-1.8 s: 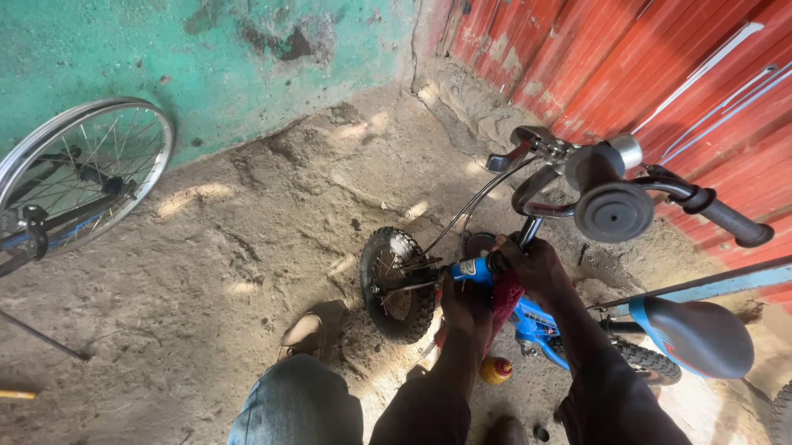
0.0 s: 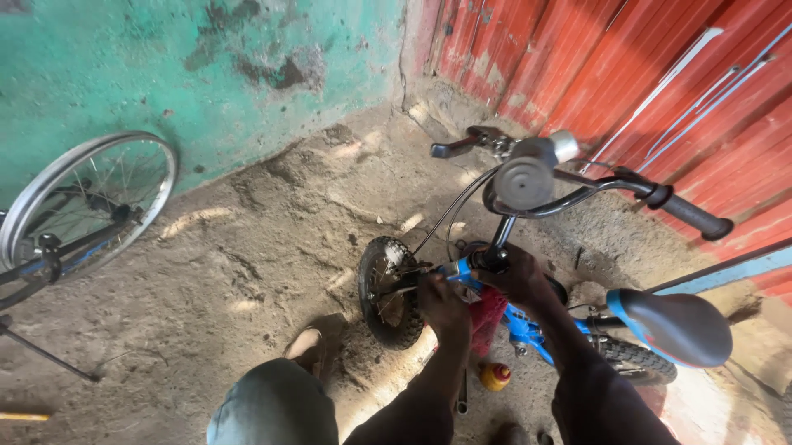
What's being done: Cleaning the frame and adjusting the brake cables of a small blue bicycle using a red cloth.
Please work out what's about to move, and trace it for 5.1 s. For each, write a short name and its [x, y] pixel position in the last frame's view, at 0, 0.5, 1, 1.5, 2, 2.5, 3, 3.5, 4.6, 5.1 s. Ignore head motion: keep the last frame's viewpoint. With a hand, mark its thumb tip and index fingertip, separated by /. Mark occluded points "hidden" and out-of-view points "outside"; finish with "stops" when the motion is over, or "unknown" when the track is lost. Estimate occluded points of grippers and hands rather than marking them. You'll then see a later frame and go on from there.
small blue bicycle: [525, 316] [537, 318] [532, 314] [531, 312] [529, 312] [534, 314] [532, 313] [532, 313] [532, 305] [529, 299]
red cloth: [488, 316] [484, 332] [480, 329] [485, 320] [480, 316] [492, 338] [428, 350] [385, 289] [400, 309] [395, 308]
left hand: [448, 282]/[442, 283] [472, 303]/[456, 303] [491, 285]/[482, 291] [475, 256]/[486, 262] [481, 254]/[489, 273] [509, 304]/[489, 304] [441, 296]/[430, 305] [440, 264]/[436, 268] [432, 275]/[439, 274] [438, 279]/[430, 288]
right hand: [471, 269]/[483, 255] [475, 257]/[483, 257] [479, 246]/[488, 253] [480, 243]/[486, 251] [480, 242]/[486, 250] [479, 243]/[483, 251] [488, 249]/[487, 252] stops

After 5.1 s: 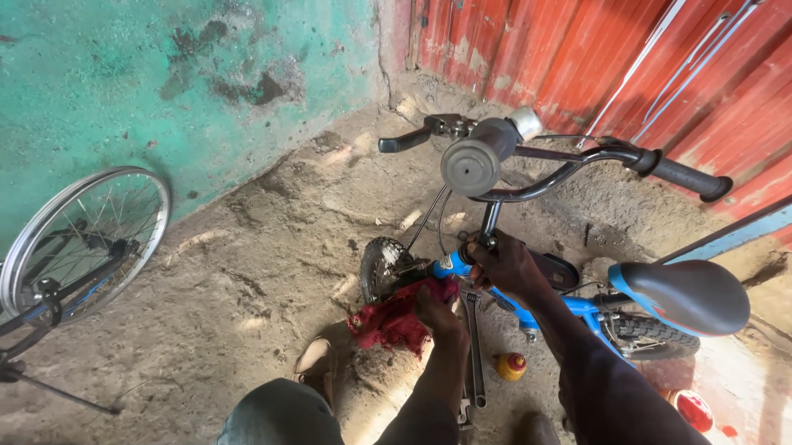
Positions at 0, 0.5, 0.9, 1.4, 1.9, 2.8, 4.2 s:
red cloth: [391, 319] [385, 306] [381, 312] [379, 315] [389, 305] [386, 303] [380, 314]
left hand: [433, 283]/[428, 293] [422, 282]/[410, 286] [417, 297]/[395, 286] [412, 308]/[399, 313] [445, 272]/[435, 278] [443, 290]/[434, 289] [415, 310]/[404, 295]

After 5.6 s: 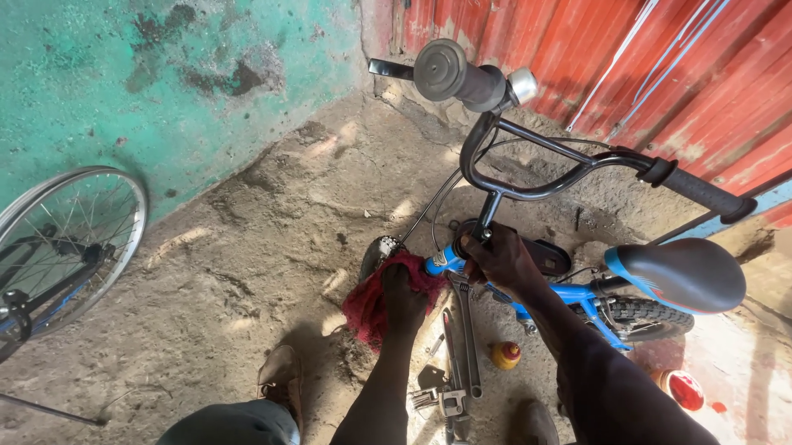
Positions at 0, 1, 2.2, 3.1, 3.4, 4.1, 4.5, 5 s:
red cloth: [377, 302] [375, 304] [376, 302] [367, 289] [367, 298] [372, 311] stops
left hand: [424, 283]/[413, 279] [444, 274]/[426, 268] [438, 270]/[426, 264] [416, 279]/[411, 271] [399, 258]/[403, 269] [419, 276]/[419, 274] [420, 283]/[414, 279] [414, 275]/[407, 276]

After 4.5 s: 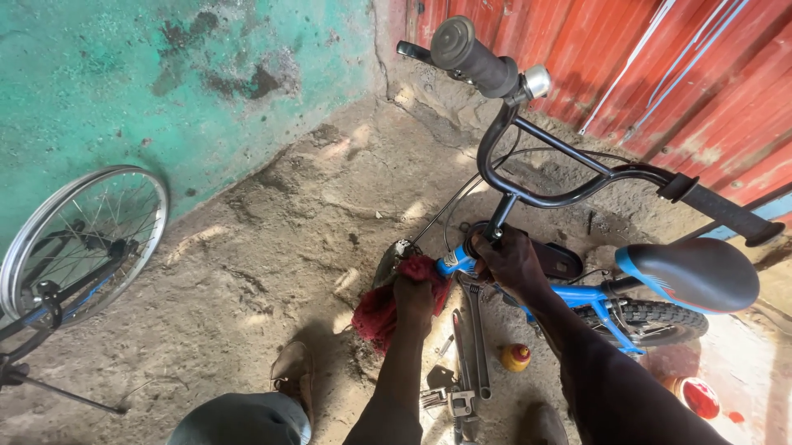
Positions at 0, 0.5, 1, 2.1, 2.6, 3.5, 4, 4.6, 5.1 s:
small blue bicycle: [526, 294] [528, 294] [529, 296] [531, 291] [530, 293] [536, 298] [544, 305] [538, 298] [520, 298]
red cloth: [382, 309] [380, 310] [374, 311] [394, 309] [394, 312] [380, 304] [397, 316] [401, 329] [410, 330]
left hand: [431, 285]/[425, 280] [425, 277]/[418, 278] [433, 269]/[428, 271] [446, 280]/[443, 271] [437, 278]/[432, 268] [413, 249]/[416, 253] [432, 232]/[426, 263] [442, 275]/[429, 283] [465, 267]/[454, 249]
right hand: [476, 240]/[477, 246] [475, 243]/[474, 246] [473, 241]/[474, 248] [473, 237]/[474, 251] [469, 239]/[476, 254] [473, 241]/[481, 255] [456, 260]/[468, 257] stops

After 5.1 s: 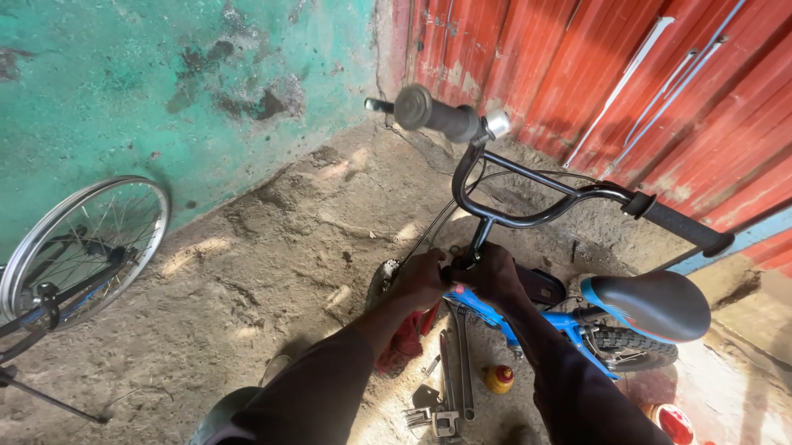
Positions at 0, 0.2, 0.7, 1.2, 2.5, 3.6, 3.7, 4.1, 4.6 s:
small blue bicycle: [502, 311] [496, 309] [495, 310] [502, 315] [506, 306] [528, 318] stops
small silver spanner: [432, 366] [432, 366] [432, 366] [432, 366] hidden [470, 295] [470, 294] [472, 291] [481, 287]
left hand: [453, 281]/[444, 265] [442, 279]/[444, 269] [431, 268]/[436, 257] [447, 288]/[447, 273] [444, 282]/[450, 267] [446, 282]/[458, 268] [446, 283]/[457, 267] [445, 280]/[455, 260] [452, 278]/[454, 261]
right hand: [447, 274]/[458, 262] [446, 276]/[453, 256] [453, 275]/[456, 255] [459, 279]/[458, 256] [426, 377]/[421, 371] [468, 298]/[468, 288] [469, 294]/[467, 284] [472, 295]/[469, 289] [479, 290]/[476, 291]

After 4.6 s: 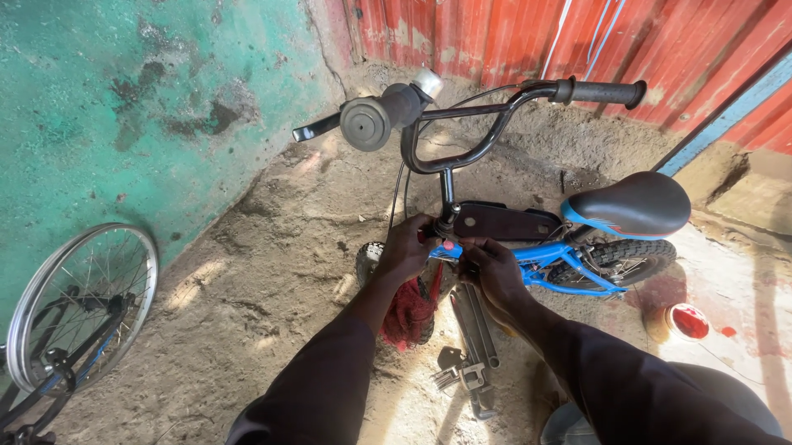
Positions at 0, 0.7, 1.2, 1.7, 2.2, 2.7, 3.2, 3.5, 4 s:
small blue bicycle: [522, 256] [521, 261] [509, 267] [510, 269] [512, 268] stops
red cloth: [408, 313] [408, 313] [408, 313] [401, 315] [397, 301] [416, 306] [420, 311] [415, 311] [414, 308]
small silver spanner: [465, 244] [469, 210] hidden hidden hidden hidden hidden hidden hidden
left hand: [438, 241]/[437, 224] [442, 245]/[441, 231] [439, 252]/[438, 238] [425, 246]/[426, 231] [420, 241]/[426, 238] [429, 236]/[425, 235] [431, 248]/[433, 242] [425, 241]/[434, 236] [429, 236]/[441, 232]
right hand: [465, 246]/[463, 248] [455, 244]/[459, 230] [433, 252]/[453, 238] [436, 255]/[449, 237] [442, 255]/[449, 235] [438, 253]/[447, 234] stops

